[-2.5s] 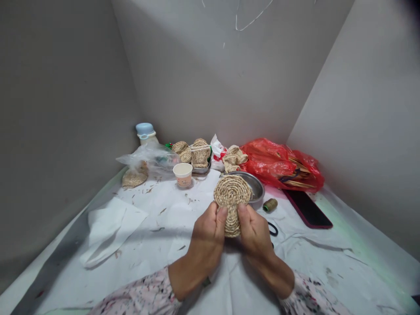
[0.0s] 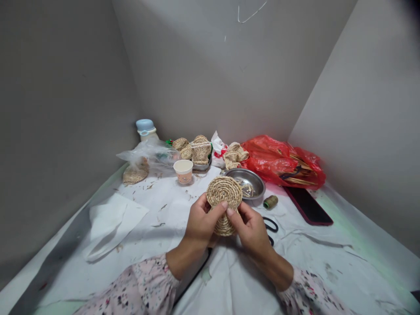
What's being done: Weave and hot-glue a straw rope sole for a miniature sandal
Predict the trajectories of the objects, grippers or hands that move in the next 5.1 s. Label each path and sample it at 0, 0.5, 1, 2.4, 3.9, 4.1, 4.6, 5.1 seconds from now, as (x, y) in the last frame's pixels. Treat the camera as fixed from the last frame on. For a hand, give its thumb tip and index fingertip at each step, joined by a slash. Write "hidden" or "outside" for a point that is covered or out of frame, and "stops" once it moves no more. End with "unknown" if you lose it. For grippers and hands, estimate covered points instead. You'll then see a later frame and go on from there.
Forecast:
figure-eight straw rope sole: (224, 205) (227, 211) (227, 216) (239, 210) (241, 210) stops
left hand: (228, 202)/(223, 194) (231, 207)/(228, 196) (232, 206)/(229, 201) (231, 222)/(232, 196) (231, 220)/(236, 199) stops

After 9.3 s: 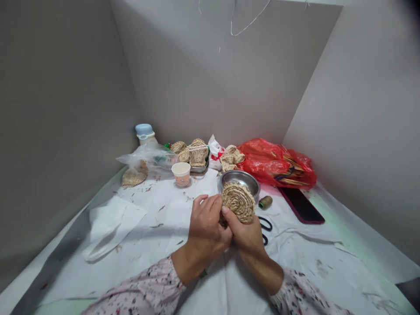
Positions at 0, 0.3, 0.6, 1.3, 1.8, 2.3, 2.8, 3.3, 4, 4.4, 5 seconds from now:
figure-eight straw rope sole: (236, 205) (236, 205) (236, 205) (236, 206) (236, 205) (237, 207) (237, 207) (234, 205) (230, 200) (223, 195) (220, 194)
left hand: (225, 216)/(230, 206) (225, 217)/(230, 207) (225, 218)/(228, 202) (223, 220)/(227, 202) (223, 220)/(228, 203) (224, 220)/(229, 205) (223, 220)/(229, 204) (224, 218)/(226, 203) (222, 201)/(223, 203) (217, 196)/(216, 204) (218, 197)/(214, 208)
right hand: (225, 208)/(221, 208) (224, 209)/(220, 211) (223, 209)/(219, 209) (222, 209)/(217, 209) (222, 210)/(219, 208) (223, 210)/(219, 209) (222, 211)/(219, 209) (221, 209)/(218, 208) (235, 197)/(228, 199) (230, 199)/(227, 205) (229, 201)/(228, 210)

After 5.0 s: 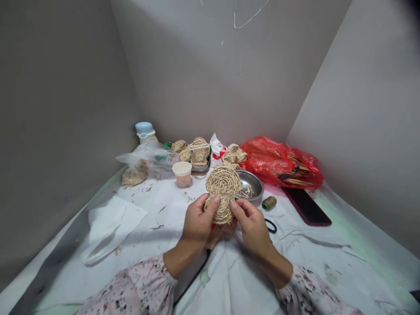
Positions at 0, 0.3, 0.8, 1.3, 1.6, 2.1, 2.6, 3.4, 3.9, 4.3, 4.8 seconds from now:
figure-eight straw rope sole: (222, 195) (223, 195) (223, 195) (224, 197) (224, 197) (219, 194) (218, 194) (210, 189) (221, 195) (214, 193) (212, 190)
left hand: (220, 199)/(216, 209) (221, 199)/(218, 209) (222, 199)/(221, 207) (231, 206)/(227, 201) (231, 206)/(226, 201) (226, 201)/(222, 199) (222, 196)/(221, 195) (214, 193)/(213, 193) (225, 201)/(224, 197) (218, 193)/(219, 191) (217, 193)/(215, 188)
right hand: (232, 202)/(230, 211) (231, 202)/(230, 211) (232, 202)/(230, 208) (232, 204)/(236, 212) (233, 203)/(235, 211) (230, 205)/(228, 211) (237, 200)/(232, 199) (226, 207)/(227, 212) (236, 202)/(234, 197) (234, 207)/(231, 194) (228, 210)/(232, 194)

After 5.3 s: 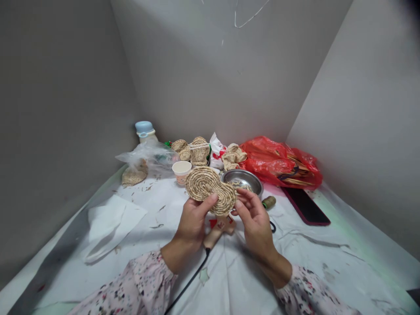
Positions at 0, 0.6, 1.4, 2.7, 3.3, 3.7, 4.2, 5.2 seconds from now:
figure-eight straw rope sole: (211, 190) (221, 199) (187, 183) (204, 197) (207, 196) (208, 195) (207, 194) (208, 191)
beige hot glue gun: (220, 227) (220, 227) (221, 219) (239, 209) (243, 213) stops
left hand: (218, 194)/(217, 188) (226, 202)/(222, 188) (187, 172)/(184, 171) (205, 189)/(206, 188) (207, 191)/(208, 189) (208, 193)/(208, 194) (207, 196)/(207, 194) (206, 195)/(209, 197)
right hand: (235, 203)/(236, 192) (235, 198)/(238, 188) (212, 235)/(208, 245) (231, 227)/(233, 213) (232, 219)/(225, 221) (229, 219)/(224, 229) (232, 218)/(227, 217) (230, 218)/(230, 233)

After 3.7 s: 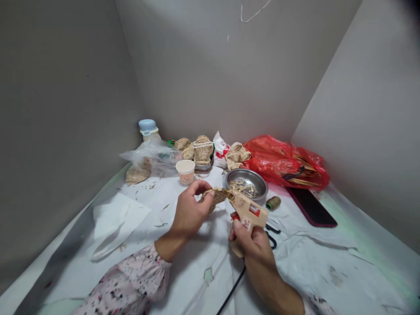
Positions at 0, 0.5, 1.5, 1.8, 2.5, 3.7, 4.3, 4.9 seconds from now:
right hand: (235, 220)/(230, 230) (238, 219)/(232, 217) (236, 219)/(235, 234) (236, 219)/(235, 234) (238, 219)/(235, 230) (237, 221)/(234, 227) (238, 220)/(235, 231) (238, 220)/(236, 227)

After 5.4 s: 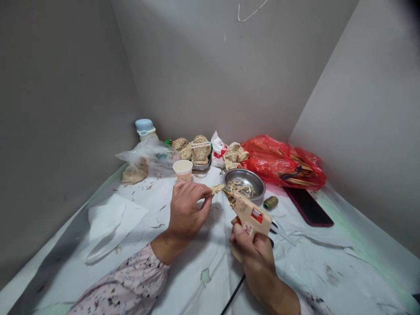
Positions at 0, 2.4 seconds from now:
beige hot glue gun: (249, 219) (220, 216)
right hand: (236, 223)/(232, 229) outside

